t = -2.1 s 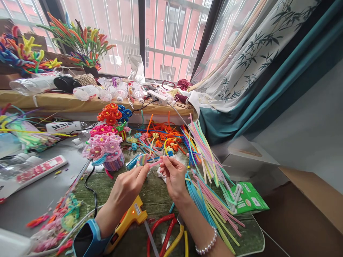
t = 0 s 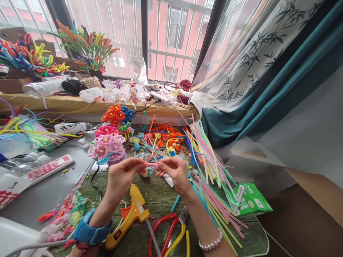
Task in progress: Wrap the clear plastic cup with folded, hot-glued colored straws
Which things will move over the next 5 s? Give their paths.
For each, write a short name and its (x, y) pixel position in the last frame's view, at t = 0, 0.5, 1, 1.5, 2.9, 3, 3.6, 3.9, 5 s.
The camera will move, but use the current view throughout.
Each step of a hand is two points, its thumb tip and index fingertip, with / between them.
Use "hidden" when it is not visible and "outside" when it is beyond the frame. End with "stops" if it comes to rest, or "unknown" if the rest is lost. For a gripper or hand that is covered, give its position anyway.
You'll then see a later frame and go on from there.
short folded pink straw: (151, 165) (155, 164) (157, 164) (157, 165) (152, 162) (152, 163) (154, 171) (154, 172) (152, 168)
left hand: (146, 165)/(144, 164) (148, 168)/(150, 168) (152, 174)/(156, 167) (148, 177)/(155, 169) (146, 162)/(146, 165) (146, 162)/(146, 165) (152, 170)/(153, 169) stops
right hand: (158, 163)/(158, 164) (161, 161)/(158, 160) (161, 161)/(157, 166) (160, 163)/(157, 167) (164, 163)/(162, 163) (163, 166)/(162, 166) (155, 170)/(153, 177) (154, 172)/(154, 179) (153, 169)/(151, 173)

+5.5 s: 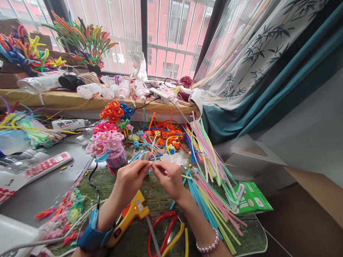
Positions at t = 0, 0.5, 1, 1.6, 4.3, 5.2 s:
short folded pink straw: (152, 164) (151, 167) (150, 167) (154, 166) (148, 160) (144, 162)
yellow hot glue gun: (135, 208) (135, 208) (135, 208) (135, 208) (124, 198) (126, 193)
left hand: (149, 167)/(151, 170) (152, 168)/(152, 169) (151, 168)/(150, 169) (156, 169)/(155, 173) (132, 204)/(133, 204) (134, 202)/(126, 223)
right hand: (152, 167)/(149, 171) (151, 169)/(149, 173) (150, 170)/(146, 173) (157, 162)/(157, 164) (159, 165)/(156, 165) (156, 167)/(153, 167)

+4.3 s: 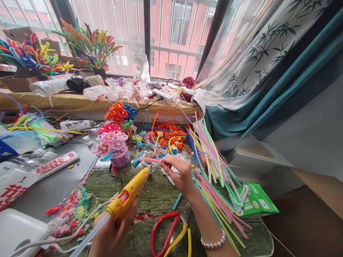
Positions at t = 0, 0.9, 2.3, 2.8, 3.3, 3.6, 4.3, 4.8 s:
short folded pink straw: (151, 160) (147, 162) (148, 162) (154, 157) (158, 156) (162, 151) (159, 159) (155, 160)
clear plastic cup with colored straw stripes: (148, 163) (148, 163) (148, 163) (148, 163) (148, 163) (150, 161) (142, 153) (146, 155)
yellow hot glue gun: (128, 196) (129, 191) (116, 190) (130, 196) (139, 205) stops
left hand: (135, 202)/(136, 203) (137, 200)/(130, 221) (125, 196)/(121, 220) (124, 210)/(123, 198) (136, 186)/(143, 174) (148, 166)/(150, 166) (146, 162)/(146, 160) (149, 165)/(152, 163)
right hand: (162, 164)/(159, 164) (159, 167)/(155, 166) (160, 167)/(157, 167) (166, 162)/(164, 163) (169, 161)/(167, 162) (173, 157)/(171, 159) (164, 163)/(162, 165) (158, 167)/(154, 166)

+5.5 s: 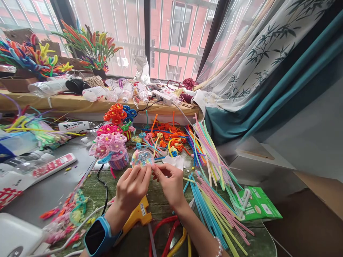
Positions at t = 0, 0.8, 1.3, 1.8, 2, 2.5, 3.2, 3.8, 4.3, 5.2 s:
short folded pink straw: (153, 163) (155, 172) (155, 186) (153, 185) (154, 186) (154, 188) (154, 187) stops
clear plastic cup with colored straw stripes: (143, 160) (151, 172) (151, 184) stops
left hand: (149, 170)/(152, 169) (146, 164)/(149, 167) (151, 167)/(153, 175) (151, 168)/(152, 176) (151, 169)/(153, 176) (153, 170)/(152, 179) (155, 173)/(155, 176) (155, 174)/(155, 176) (154, 173)/(155, 174) (153, 172)/(153, 174)
right hand: (152, 167)/(150, 171) (162, 160)/(161, 155) (151, 172)/(150, 169) (154, 171)/(156, 170) (154, 172)/(156, 172) (155, 174)/(157, 173) (154, 176)/(156, 172) (155, 177)/(156, 173) (154, 178)/(156, 172) (153, 185)/(154, 171)

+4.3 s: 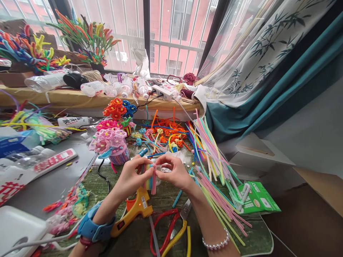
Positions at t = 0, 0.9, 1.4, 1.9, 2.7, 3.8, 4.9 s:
short folded pink straw: (154, 181) (154, 180) (155, 178) (148, 157) (150, 169) (151, 178) (149, 177)
clear plastic cup with colored straw stripes: (151, 178) (151, 178) (151, 178) (146, 162) (149, 171) (147, 179) (146, 178)
left hand: (154, 168)/(155, 169) (153, 167)/(153, 169) (154, 166)/(153, 168) (142, 155)/(141, 156) (144, 159)/(144, 167) (152, 164)/(150, 171) (150, 162)/(148, 169)
right hand: (154, 173)/(156, 167) (153, 180)/(154, 166) (150, 174)/(155, 163) (157, 165)/(154, 165) (158, 179)/(153, 154) (147, 196)/(145, 164) (148, 193)/(145, 160)

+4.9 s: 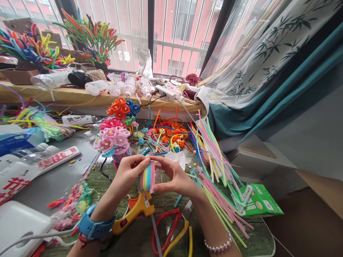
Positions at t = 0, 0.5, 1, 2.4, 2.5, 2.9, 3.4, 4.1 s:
clear plastic cup with colored straw stripes: (150, 177) (150, 176) (150, 177) (149, 178) (149, 179) (150, 172) (154, 171) (153, 170)
left hand: (153, 161)/(152, 168) (154, 162)/(153, 167) (154, 162)/(151, 169) (154, 162)/(153, 167) (153, 162)/(153, 167) (152, 160)/(150, 167) (154, 162)/(153, 166) (155, 167)/(155, 162)
right hand: (152, 192)/(148, 159) (149, 194)/(149, 160) (148, 196)/(148, 160) (150, 191)/(148, 157) (151, 191)/(147, 157) (150, 176)/(153, 152) (151, 172)/(157, 152) (154, 169)/(159, 152)

